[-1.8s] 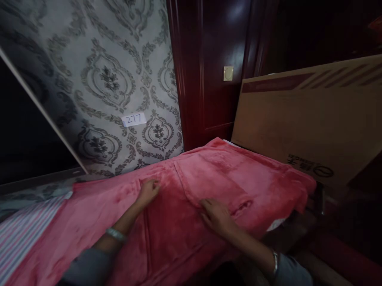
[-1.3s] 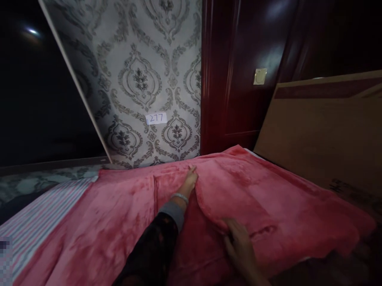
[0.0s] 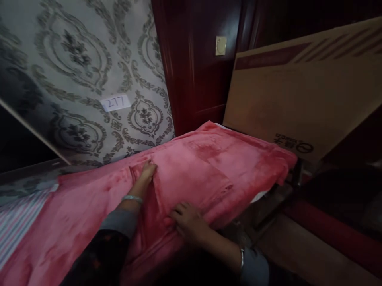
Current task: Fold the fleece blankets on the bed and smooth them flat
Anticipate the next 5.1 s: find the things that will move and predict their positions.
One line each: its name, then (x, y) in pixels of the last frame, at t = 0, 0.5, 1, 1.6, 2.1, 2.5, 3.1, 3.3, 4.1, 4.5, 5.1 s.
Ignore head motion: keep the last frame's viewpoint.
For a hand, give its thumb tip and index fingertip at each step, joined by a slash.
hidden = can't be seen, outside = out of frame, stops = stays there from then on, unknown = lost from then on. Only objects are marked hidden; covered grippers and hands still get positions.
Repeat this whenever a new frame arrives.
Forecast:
left hand: (156, 166)/(152, 160) (170, 201)/(158, 183) (173, 215)/(168, 196) (172, 224)/(166, 203) (167, 223)/(173, 205) (160, 218)/(173, 205) (171, 211)/(172, 198) (166, 208)/(170, 205) (160, 220)/(171, 206) (173, 223)/(179, 221) (166, 211)/(168, 206)
right hand: (174, 224)/(169, 221) (226, 187)/(221, 179) (223, 193)/(219, 185) (191, 210)/(182, 210) (188, 210)/(183, 210) (200, 201)/(194, 194) (208, 187)/(205, 188) (209, 188)/(204, 189) (186, 177)/(186, 179) (197, 192)/(193, 195) (210, 194)/(203, 197)

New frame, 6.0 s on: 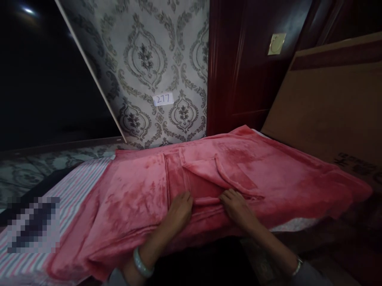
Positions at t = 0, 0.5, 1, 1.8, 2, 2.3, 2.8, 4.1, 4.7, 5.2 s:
left hand: (186, 204)/(192, 206) (186, 205)/(192, 205) (191, 205)/(193, 208) (188, 206)/(190, 205) (193, 196)/(190, 195) (191, 193)/(188, 201) (193, 198)/(187, 206) (191, 205)/(192, 197) (197, 218)/(198, 200) (187, 208)/(193, 212)
right hand: (226, 200)/(220, 204) (226, 185)/(221, 186) unknown

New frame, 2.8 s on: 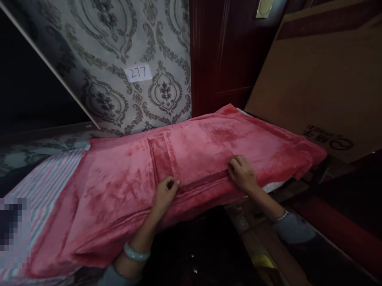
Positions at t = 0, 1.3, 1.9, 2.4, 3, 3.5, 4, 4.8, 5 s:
left hand: (180, 180)/(175, 188) (179, 186)/(180, 179) (186, 197)/(186, 181) (175, 190)/(181, 193) (168, 137)/(166, 135) (169, 142)/(163, 133) (196, 183)/(195, 167) (200, 171)/(194, 155) (201, 179)/(196, 162)
right hand: (229, 167)/(224, 167) (192, 182)/(187, 182) (193, 190)/(185, 181) (181, 191)/(174, 177) (186, 185)/(174, 179) (180, 189)/(172, 182) unknown

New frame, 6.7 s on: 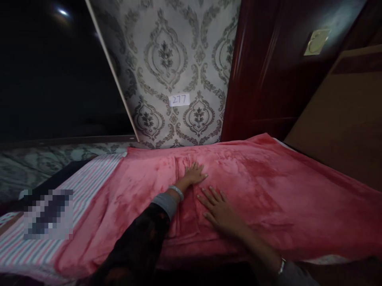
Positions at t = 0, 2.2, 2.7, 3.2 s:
pink fleece blanket: (186, 193) (162, 205) (210, 190) (232, 191)
left hand: (206, 174)/(203, 166) (146, 181)/(151, 166) (178, 172)/(178, 166) (196, 182)/(193, 178)
right hand: (202, 213)/(196, 197) (143, 168)/(146, 170) unknown

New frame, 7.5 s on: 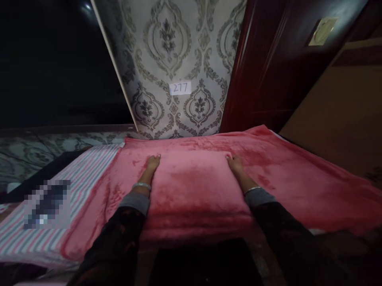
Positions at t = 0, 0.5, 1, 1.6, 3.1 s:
right hand: (226, 157)/(224, 160) (239, 187)/(236, 187) (244, 197)/(239, 190) (201, 165)/(204, 155) (217, 170)/(217, 160)

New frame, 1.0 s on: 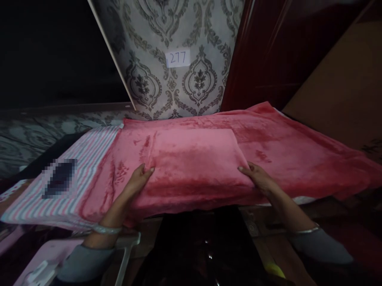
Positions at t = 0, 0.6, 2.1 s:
right hand: (238, 167)/(235, 163) (199, 142)/(202, 132) (214, 147)/(215, 138)

